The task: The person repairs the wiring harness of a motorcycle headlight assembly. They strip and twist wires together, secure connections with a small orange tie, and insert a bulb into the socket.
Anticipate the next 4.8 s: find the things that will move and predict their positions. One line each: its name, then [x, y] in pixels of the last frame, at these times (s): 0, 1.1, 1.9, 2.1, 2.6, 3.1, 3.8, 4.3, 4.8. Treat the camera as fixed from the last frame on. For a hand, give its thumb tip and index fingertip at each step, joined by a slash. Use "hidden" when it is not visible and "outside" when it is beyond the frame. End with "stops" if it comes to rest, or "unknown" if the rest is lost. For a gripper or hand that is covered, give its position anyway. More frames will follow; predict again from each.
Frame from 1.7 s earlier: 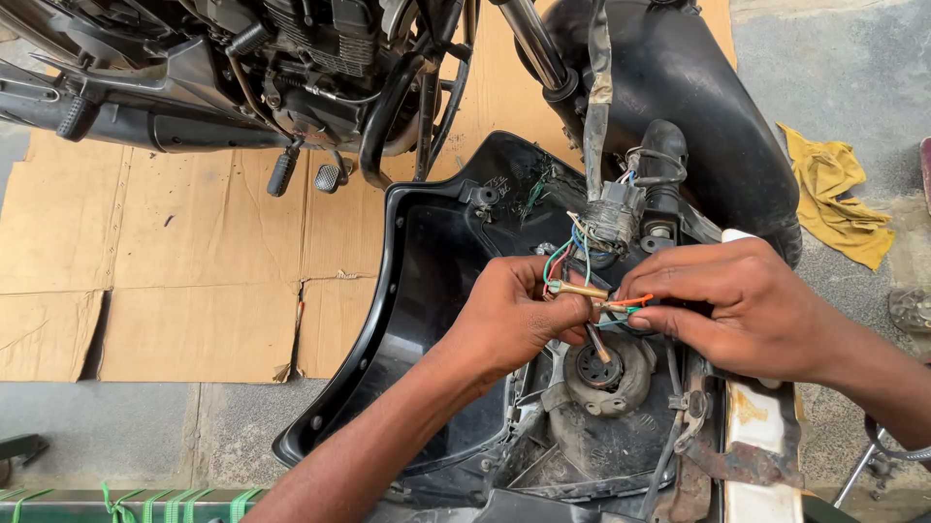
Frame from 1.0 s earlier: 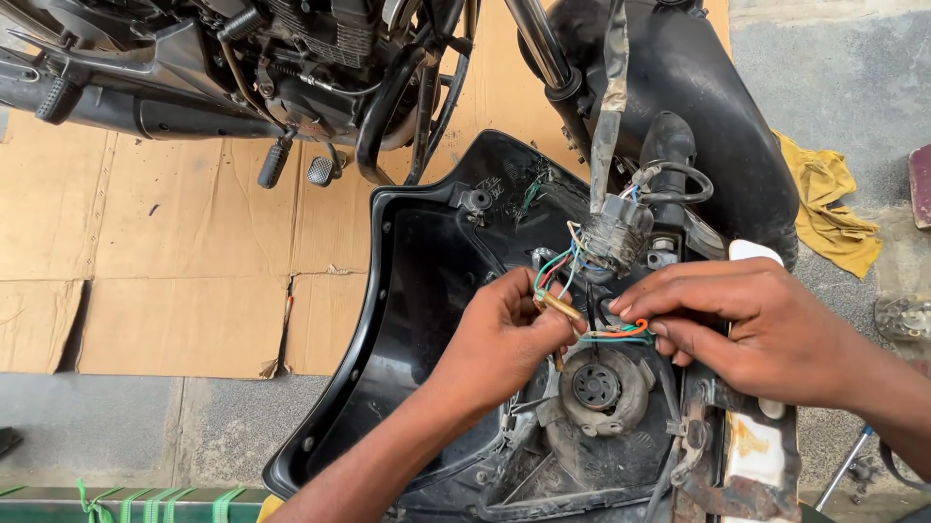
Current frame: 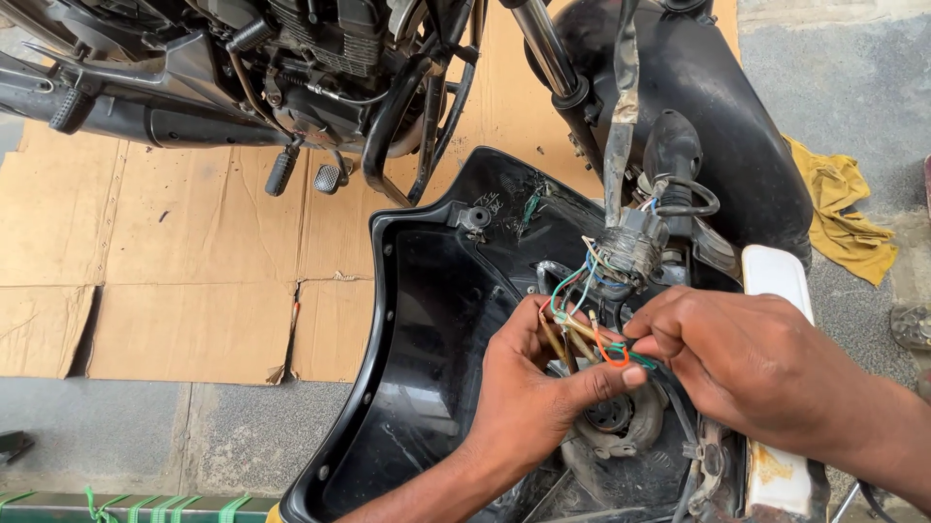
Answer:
orange and green wire leads: [615, 354] [617, 348] [605, 370] [602, 371] [615, 399] [624, 398] [649, 401] [662, 407] [647, 348]
left hand: [630, 374]/[588, 334] [628, 370]/[616, 340] [607, 344]/[609, 339] [604, 345]/[604, 336] [617, 388]/[614, 358] [620, 392]/[610, 356] [627, 375]/[593, 328] [625, 391]/[580, 319] [601, 337]/[607, 357]
right hand: [653, 357]/[676, 342] [676, 369]/[640, 337] [674, 364]/[630, 337] [675, 356]/[629, 336] [652, 394]/[625, 356] [661, 389]/[642, 363] [655, 372]/[661, 359] [665, 373]/[645, 363] [652, 361]/[650, 333]

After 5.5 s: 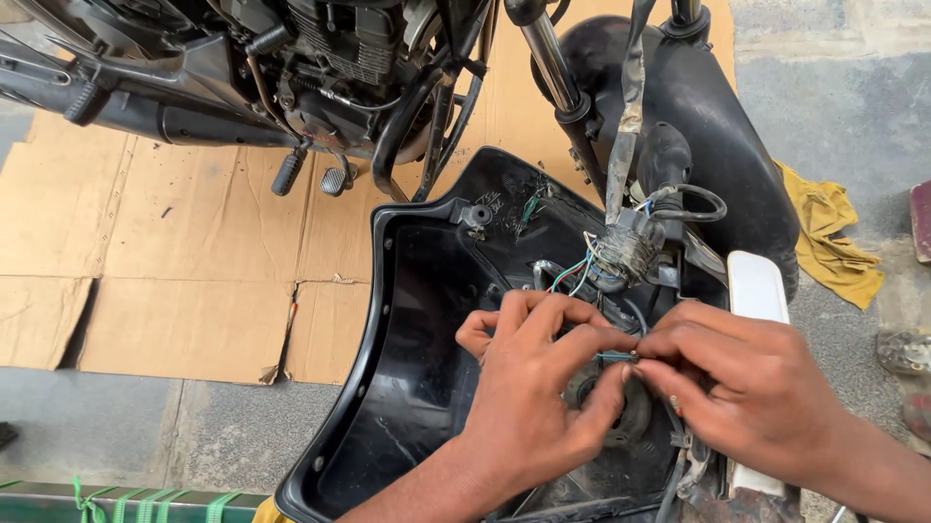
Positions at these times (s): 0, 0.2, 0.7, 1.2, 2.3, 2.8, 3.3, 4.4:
orange and green wire leads: [626, 357] [641, 359] [663, 377] [656, 368] [678, 402] [646, 401] [651, 378] [644, 364]
left hand: [620, 377]/[623, 352] [625, 374]/[622, 353] [601, 396]/[632, 358] [631, 377]/[624, 353] [647, 379]/[645, 347] [640, 378]/[634, 363] [623, 363]/[634, 343] [620, 369]/[607, 339]
right hand: [648, 372]/[653, 354] [652, 372]/[650, 351] [656, 373]/[654, 354] [657, 367]/[666, 349] [669, 381]/[659, 364] [661, 369]/[678, 354] [664, 370]/[661, 350] [665, 358]/[644, 331]

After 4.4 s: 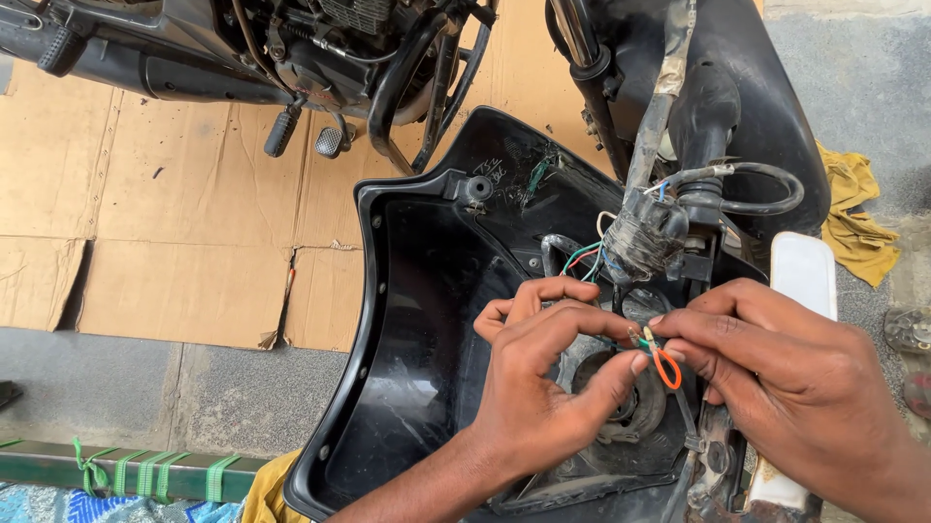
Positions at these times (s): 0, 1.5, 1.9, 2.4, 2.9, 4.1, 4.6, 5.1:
orange and green wire leads: [663, 363] [650, 365] [649, 357] [655, 361] [650, 378] [669, 361] [670, 351] [658, 359]
left hand: [637, 370]/[624, 338] [629, 355]/[631, 339] [625, 353]/[634, 354] [633, 358]/[635, 367] [639, 352]/[631, 363] [637, 372]/[641, 363] [633, 375]/[630, 372] [649, 371]/[625, 346]
right hand: [685, 356]/[663, 326] [686, 365]/[659, 338] [671, 367]/[662, 339] [669, 358]/[661, 331] [673, 364]/[667, 338] [677, 364]/[666, 330] [675, 375]/[663, 320] [685, 365]/[665, 338]

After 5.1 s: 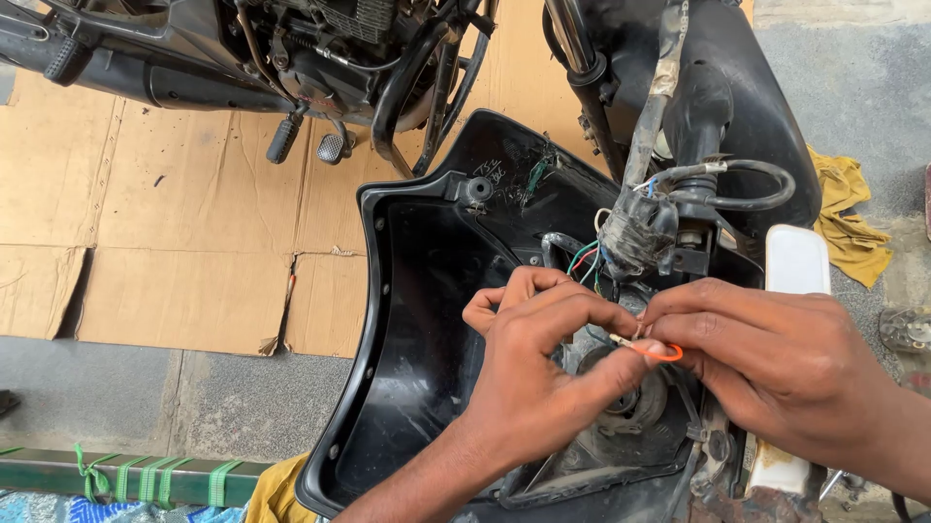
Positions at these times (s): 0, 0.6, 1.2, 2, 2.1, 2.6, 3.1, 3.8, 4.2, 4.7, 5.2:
orange and green wire leads: [659, 352] [642, 350] [644, 350] [645, 350] [642, 354] [650, 349] [639, 343] [643, 336] [648, 347] [656, 355] [686, 347]
left hand: [651, 363]/[627, 339] [628, 326]/[619, 330] [627, 323]/[621, 327] [628, 344]/[619, 337] [626, 337]/[611, 335] [620, 333]/[616, 333] [614, 332]/[611, 334] [615, 323]/[615, 328] [619, 321]/[617, 332] [623, 331]/[623, 327] [671, 314]/[678, 313]
right hand: [686, 358]/[666, 332] [666, 360]/[649, 332] [677, 353]/[639, 327] [669, 358]/[643, 330] [671, 354]/[644, 328] [681, 354]/[648, 329] [701, 313]/[660, 291] [677, 347]/[657, 320] [681, 350]/[661, 322] [683, 351]/[658, 323] [657, 301]/[648, 300]

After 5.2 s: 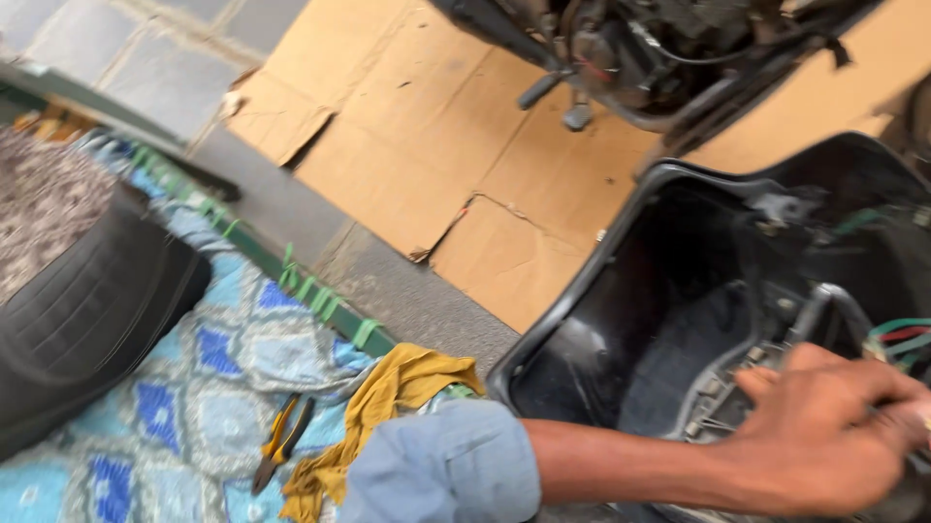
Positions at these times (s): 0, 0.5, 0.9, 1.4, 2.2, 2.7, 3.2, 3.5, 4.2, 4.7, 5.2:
orange and green wire leads: [921, 467] outside [865, 431] [777, 421] [855, 464] [886, 481] [889, 479] [888, 477] [852, 462] [855, 465] [860, 465]
left hand: [919, 427]/[915, 431] [888, 408]/[901, 411] [830, 405]/[820, 395] [726, 364]/[729, 370] [853, 407]/[845, 424] [873, 440]/[856, 427] [875, 440]/[853, 426] [881, 422]/[861, 414] [821, 373]/[822, 380] [827, 406]/[814, 403] [822, 405]/[821, 393]
right hand: [826, 410]/[813, 403] [919, 465]/[918, 443] [916, 450]/outside [930, 483]/outside [921, 518]/[926, 447] [915, 494]/outside [922, 486]/[929, 440] [914, 484]/[920, 437] [913, 484]/[890, 426] [904, 479]/[883, 425] [898, 482]/[886, 425]

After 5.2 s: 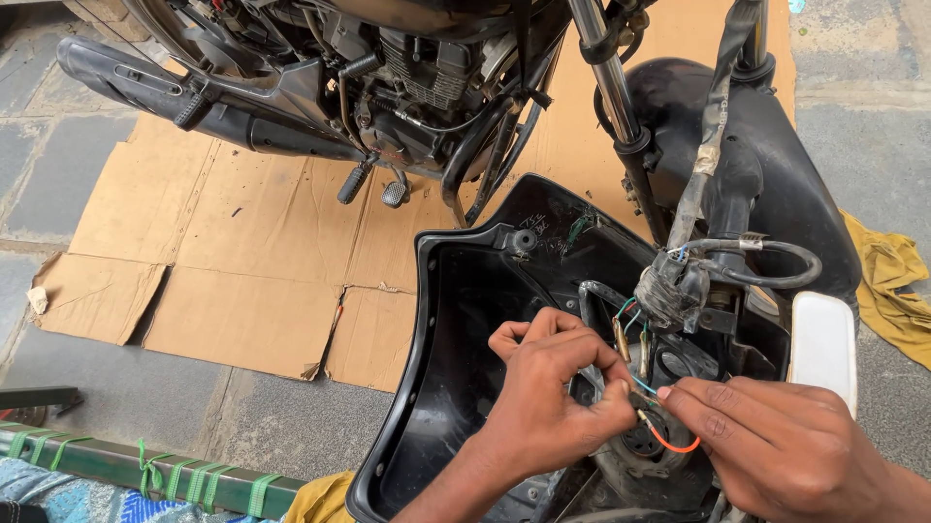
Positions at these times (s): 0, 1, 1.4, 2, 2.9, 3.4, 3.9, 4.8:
orange and green wire leads: [668, 433] [675, 426] [678, 427] [669, 423] [677, 423] [693, 410] [693, 400] [684, 404]
left hand: [618, 397]/[613, 386] [626, 398]/[631, 392] [624, 401]/[632, 399] [616, 392]/[624, 388] [619, 411]/[621, 400] [633, 395]/[617, 397] [599, 397]/[611, 374] [640, 389]/[635, 382]
right hand: [710, 428]/[675, 387] [716, 422]/[679, 384] [712, 421]/[677, 386] [709, 419]/[671, 385] [706, 418]/[682, 384] [709, 398]/[701, 371] [703, 386]/[685, 364] [722, 394]/[678, 363]

